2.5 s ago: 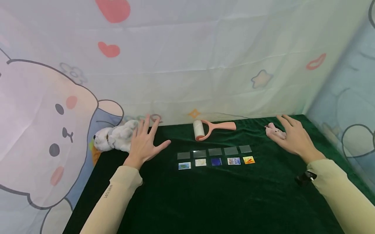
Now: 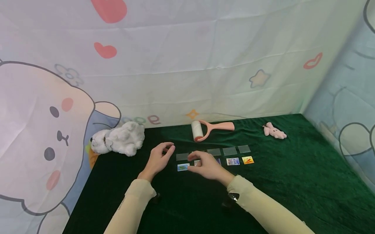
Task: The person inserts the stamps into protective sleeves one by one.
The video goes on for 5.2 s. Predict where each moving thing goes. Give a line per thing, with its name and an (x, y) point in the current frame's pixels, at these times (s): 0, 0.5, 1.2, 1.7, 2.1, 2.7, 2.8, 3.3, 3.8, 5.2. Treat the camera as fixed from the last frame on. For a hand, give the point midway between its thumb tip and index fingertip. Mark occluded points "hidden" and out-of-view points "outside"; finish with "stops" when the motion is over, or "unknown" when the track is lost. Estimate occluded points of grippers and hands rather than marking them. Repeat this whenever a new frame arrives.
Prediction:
light blue picture stamp: (183, 167) (183, 167) (183, 167) (183, 167) (183, 167) (184, 169) (185, 168) (188, 168) (190, 169) (196, 162)
left hand: (174, 143) (174, 144) (175, 146) (175, 146) (176, 146) (180, 150) (180, 151) (181, 153) stops
right hand: (187, 160) (185, 161) (184, 162) (184, 162) (184, 162) (185, 163) (185, 163) (188, 163) (190, 164) (196, 159)

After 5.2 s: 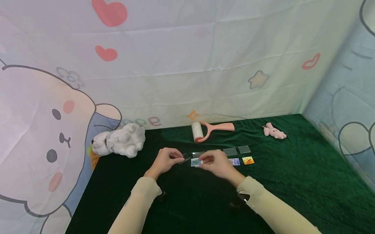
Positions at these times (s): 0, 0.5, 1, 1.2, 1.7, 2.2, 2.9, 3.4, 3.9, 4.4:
light blue picture stamp: (197, 162) (200, 156) (202, 153) (201, 153) (201, 154) (200, 155) stops
left hand: (183, 156) (184, 155) (187, 154) (188, 154) (188, 153) (188, 153) (189, 153) (190, 152) (192, 153) (193, 156)
right hand: (197, 160) (202, 153) (203, 149) (203, 148) (202, 149) (202, 150) stops

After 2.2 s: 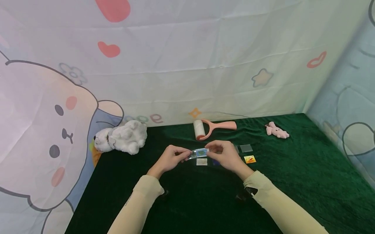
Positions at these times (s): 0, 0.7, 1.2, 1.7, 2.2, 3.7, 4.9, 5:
left hand: (189, 151) (191, 151) (192, 150) (193, 151) (195, 154) (197, 154) (195, 155) (193, 153)

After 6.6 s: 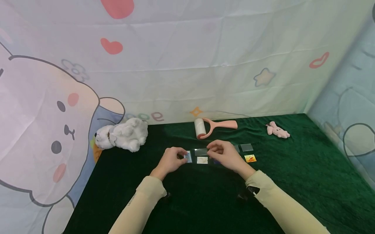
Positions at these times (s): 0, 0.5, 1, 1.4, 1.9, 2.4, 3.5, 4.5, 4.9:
left hand: (187, 154) (187, 156) (188, 157) (188, 156) (189, 151) (193, 143) (194, 145) stops
right hand: (205, 148) (205, 148) (206, 148) (208, 148) (208, 148) (206, 150) (202, 156) (203, 157) (207, 155)

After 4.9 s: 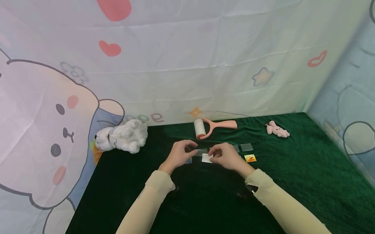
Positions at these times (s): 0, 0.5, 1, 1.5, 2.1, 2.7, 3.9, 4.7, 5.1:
cream white stamp: (207, 158) (213, 157) (214, 157) (215, 157) (215, 156) (213, 156) (213, 152) stops
right hand: (207, 155) (212, 153) (214, 153) (214, 153) (214, 152) (213, 151) (213, 148) stops

